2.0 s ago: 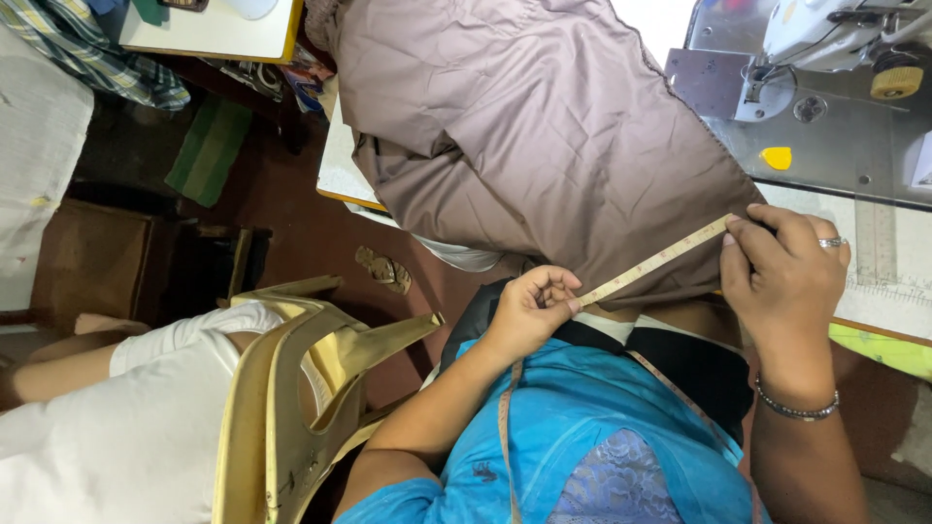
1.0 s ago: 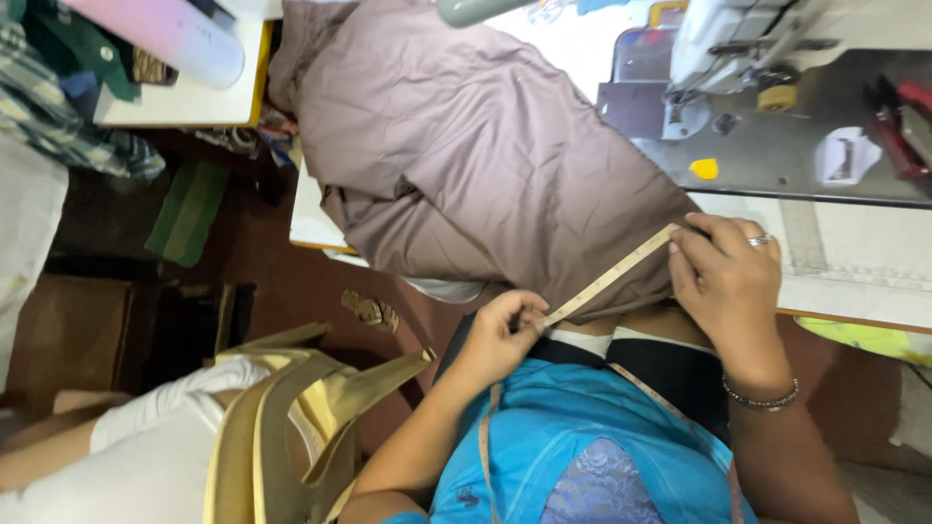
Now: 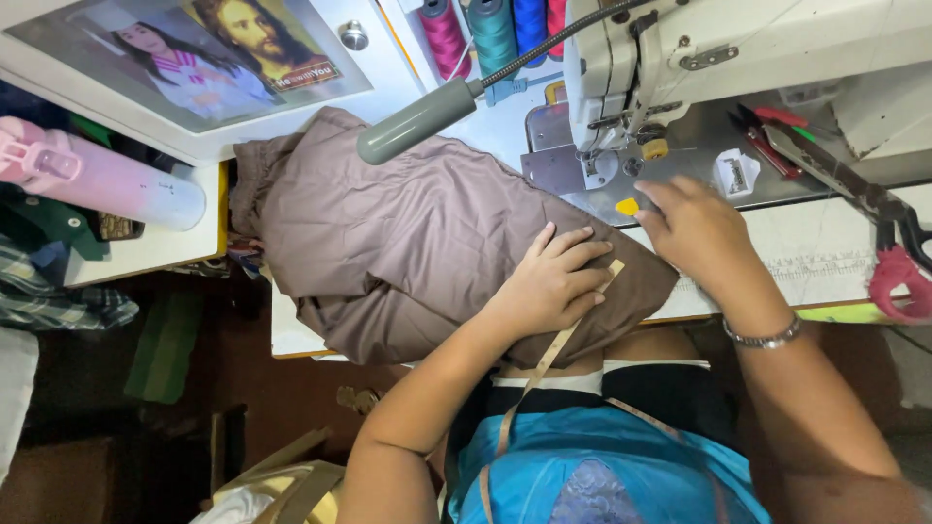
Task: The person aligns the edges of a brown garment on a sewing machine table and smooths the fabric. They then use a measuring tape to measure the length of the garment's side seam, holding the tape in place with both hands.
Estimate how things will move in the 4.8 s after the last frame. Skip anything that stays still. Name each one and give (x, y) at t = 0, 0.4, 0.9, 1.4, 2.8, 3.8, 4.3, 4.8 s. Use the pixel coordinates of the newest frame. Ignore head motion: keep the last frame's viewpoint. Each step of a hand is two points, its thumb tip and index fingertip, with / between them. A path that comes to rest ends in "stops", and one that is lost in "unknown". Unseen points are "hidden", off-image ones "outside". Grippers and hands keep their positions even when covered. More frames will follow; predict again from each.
brown garment: (437, 245) (437, 245) (437, 245) (437, 245) (437, 245) (451, 262) (443, 254) (443, 244)
beige measuring tape: (556, 346) (556, 346) (559, 347) (556, 348) (539, 358) (483, 491) stops
yellow tailor's chalk: (626, 207) (630, 223) (614, 254) hidden (654, 228) stops
thin pinkish-brown fabric strip: (645, 418) (645, 418) (645, 418) (645, 418) (645, 418) hidden hidden (630, 398)
left hand: (607, 300)/(607, 279) (601, 296)/(604, 282) (606, 297)/(602, 279) (603, 297)/(598, 280) (549, 271)/(585, 243) (353, 373)/(357, 355) (551, 282)/(562, 262) (630, 248)/(640, 226)
right hand: (642, 217)/(639, 191) (633, 230)/(639, 226) (628, 256)/(628, 263) (659, 274)/(651, 287) (664, 229)/(657, 223) (697, 490)/(685, 492) unknown

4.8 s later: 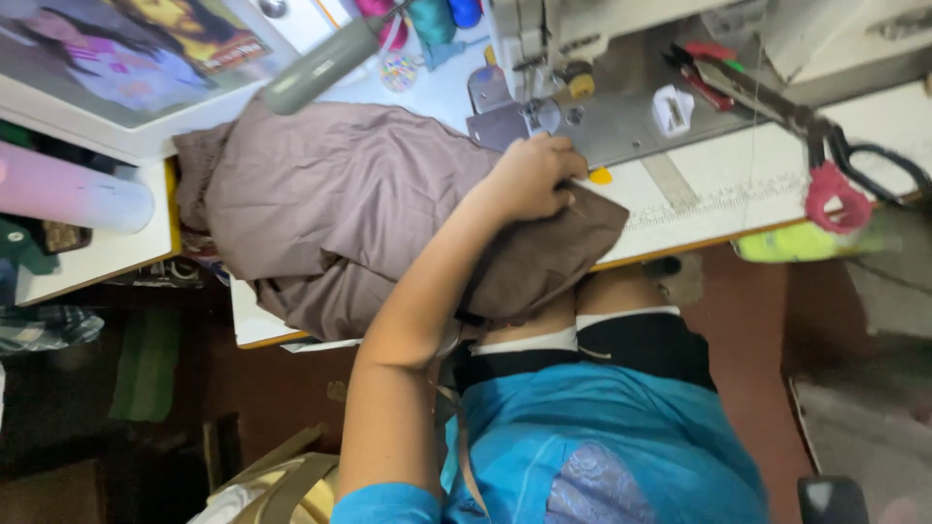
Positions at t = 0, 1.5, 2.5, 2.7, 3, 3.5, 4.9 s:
brown garment: (386, 218) (375, 220) (370, 221) (368, 223) (370, 222) (377, 222) (382, 230)
thin pinkish-brown fabric strip: (594, 354) (772, 253) outside outside outside outside hidden
left hand: (572, 203)/(579, 179) (566, 192)/(567, 182) (570, 193)/(570, 179) (571, 196)/(571, 183) (571, 192)/(573, 184) (571, 190)/(573, 181) (566, 199)/(562, 190)
right hand: (835, 384)/(841, 364) (820, 277)/(809, 279) unknown

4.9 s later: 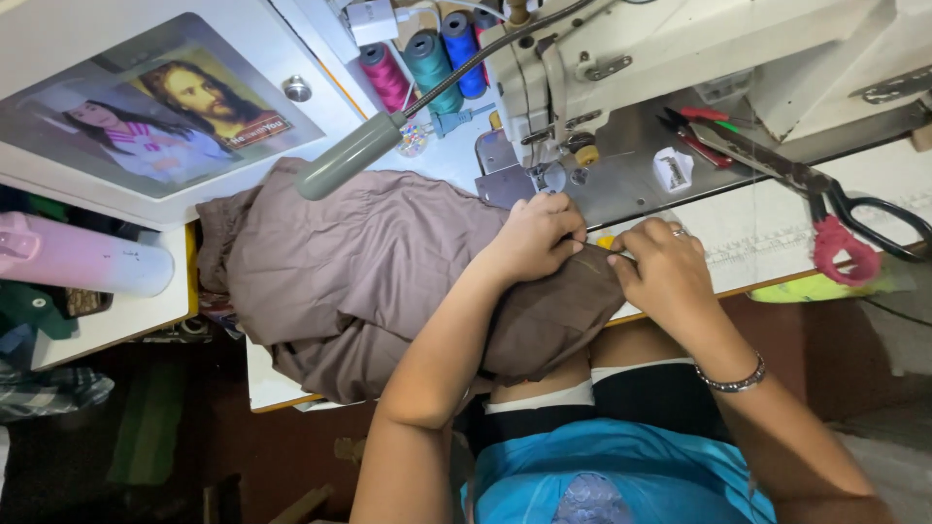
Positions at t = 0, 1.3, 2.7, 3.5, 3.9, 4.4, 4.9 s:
brown garment: (400, 284) (393, 272) (381, 366) (373, 297) (365, 289) (360, 283) (355, 284)
left hand: (579, 250)/(575, 241) (578, 244)/(572, 237) (167, 287)/(128, 283) (513, 237)/(510, 221) (481, 228)/(476, 224) (452, 210)/(454, 196) (453, 225)/(464, 220)
right hand: (614, 261)/(617, 248) (599, 255)/(605, 251) (568, 337)/(574, 341) (528, 237)/(528, 225) (506, 232)/(512, 225) (501, 219)/(496, 208) (507, 225)/(503, 229)

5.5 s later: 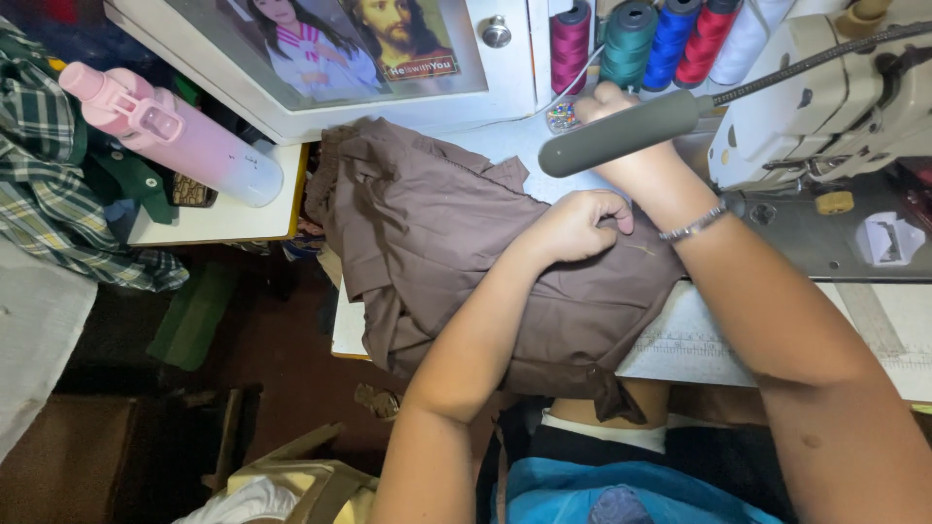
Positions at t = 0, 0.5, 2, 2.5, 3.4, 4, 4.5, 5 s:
small sewing pin: hidden hidden (657, 250) (651, 252) (649, 255) (638, 245) (628, 244) (651, 255)
left hand: (603, 231)/(627, 232) (605, 236)/(631, 236) (619, 246)/(618, 226) (620, 248)/(623, 230) (622, 252)/(621, 238) stops
right hand: (583, 121)/(592, 116) (576, 119)/(589, 111) (664, 247)/(670, 253) (663, 247)/(671, 255) (659, 254)/(665, 254) (649, 239)/(654, 243) (641, 242)/(648, 246) (660, 256)/(666, 256)

